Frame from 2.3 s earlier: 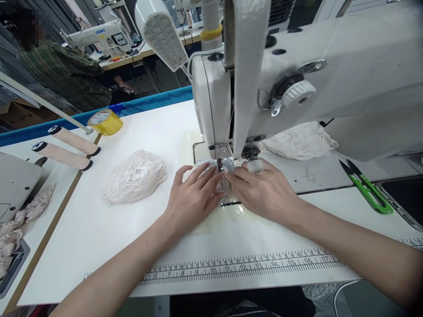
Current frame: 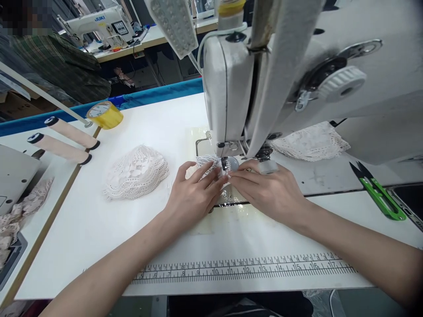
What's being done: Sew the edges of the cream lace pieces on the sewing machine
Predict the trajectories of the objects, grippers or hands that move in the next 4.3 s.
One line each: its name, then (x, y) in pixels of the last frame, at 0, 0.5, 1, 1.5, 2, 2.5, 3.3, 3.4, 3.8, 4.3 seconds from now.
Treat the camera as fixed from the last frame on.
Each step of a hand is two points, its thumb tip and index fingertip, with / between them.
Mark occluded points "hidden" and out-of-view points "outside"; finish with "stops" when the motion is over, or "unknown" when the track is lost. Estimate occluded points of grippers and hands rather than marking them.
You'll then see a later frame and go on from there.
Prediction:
cream lace piece: (217, 171) (217, 171) (217, 168) (218, 164) (217, 161) (225, 193) (228, 178) (228, 178) (229, 176) (234, 168)
left hand: (221, 185)/(230, 178) (227, 198)/(231, 184) (225, 191)/(229, 179) (224, 187)/(228, 174) (217, 181)/(218, 167) (210, 183)/(219, 176) (213, 187)/(227, 178) (214, 188)/(227, 178) (216, 189)/(229, 179) (217, 191)/(230, 185)
right hand: (241, 175)/(235, 181) (235, 182)/(231, 180) (236, 180)/(232, 178) (235, 178)/(231, 172) (235, 182)/(226, 177) (234, 193)/(227, 196) (239, 175)/(239, 173) (240, 175)/(237, 172) (244, 174)/(237, 169) (247, 187)/(233, 188)

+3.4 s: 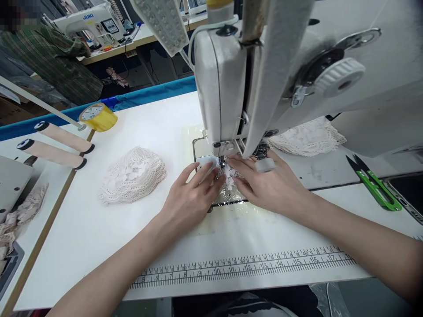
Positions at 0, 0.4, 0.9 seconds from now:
cream lace piece: (226, 177) (227, 175) (231, 167)
right hand: (238, 174)/(235, 171) (242, 173)/(235, 167) (245, 185)/(232, 187)

